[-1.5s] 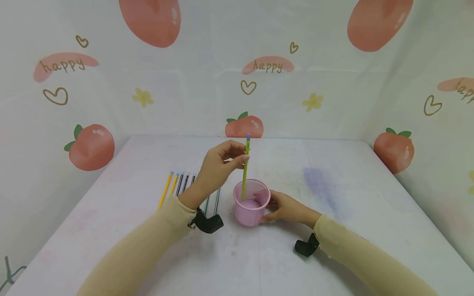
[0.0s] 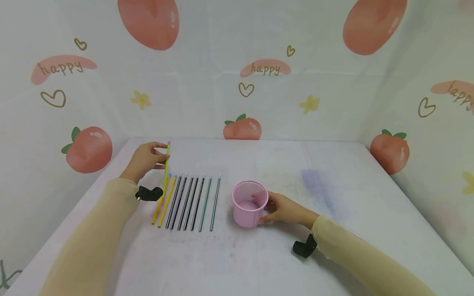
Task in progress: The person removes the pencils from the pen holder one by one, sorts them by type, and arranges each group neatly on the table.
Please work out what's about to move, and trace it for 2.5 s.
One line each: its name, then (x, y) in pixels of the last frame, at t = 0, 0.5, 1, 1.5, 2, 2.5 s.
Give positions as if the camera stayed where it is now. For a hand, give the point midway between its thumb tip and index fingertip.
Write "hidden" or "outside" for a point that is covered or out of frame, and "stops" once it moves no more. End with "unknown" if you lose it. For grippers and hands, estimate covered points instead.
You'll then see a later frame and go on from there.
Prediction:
lime green pencil with purple eraser: (167, 169) (156, 190) (156, 196) stops
left hand: (165, 151) (157, 174) (158, 181) stops

